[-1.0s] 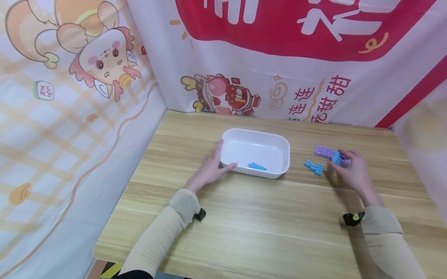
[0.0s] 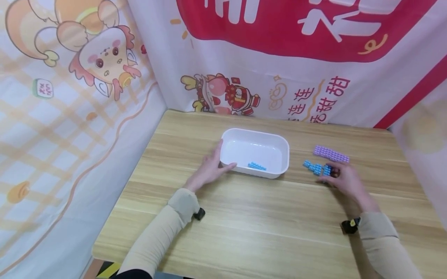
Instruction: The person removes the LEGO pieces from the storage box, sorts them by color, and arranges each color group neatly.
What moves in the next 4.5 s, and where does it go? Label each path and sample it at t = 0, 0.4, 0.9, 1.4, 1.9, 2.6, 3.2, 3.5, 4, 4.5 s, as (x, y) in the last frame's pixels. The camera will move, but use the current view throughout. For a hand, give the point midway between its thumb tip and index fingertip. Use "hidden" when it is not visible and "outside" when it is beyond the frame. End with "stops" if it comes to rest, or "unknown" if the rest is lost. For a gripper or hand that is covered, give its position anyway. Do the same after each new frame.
long blue LEGO brick: (258, 166) (258, 166) (258, 166) (258, 166) (253, 166) (253, 162) (267, 151) (276, 149) (300, 152) (317, 160)
right hand: (317, 170) (311, 154) (283, 145) (260, 156) (252, 164) (250, 163) (262, 154) (271, 151) (294, 154) (311, 162)

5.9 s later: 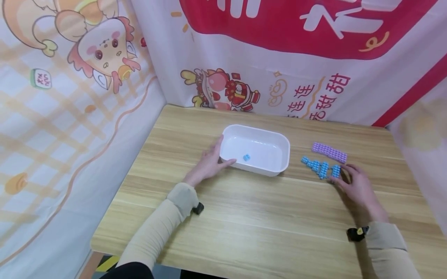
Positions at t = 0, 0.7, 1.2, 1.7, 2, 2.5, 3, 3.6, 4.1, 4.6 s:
small square blue LEGO brick: (247, 157) (247, 157) (247, 157) (247, 157) (247, 157) (246, 158) (247, 156) (269, 147) (310, 149) (346, 168)
right hand: (332, 169) (306, 148) (275, 145) (253, 152) (245, 158) (243, 160) (243, 158) (265, 147) (307, 151) (341, 168)

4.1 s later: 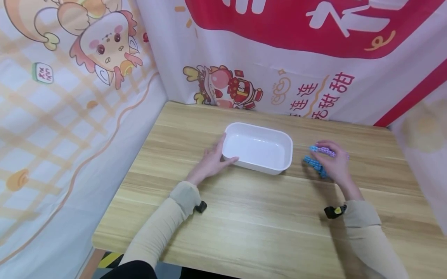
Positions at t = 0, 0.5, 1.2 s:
small square blue LEGO brick: (314, 148) (349, 167) (348, 172)
right hand: (310, 150) (344, 167) (344, 172)

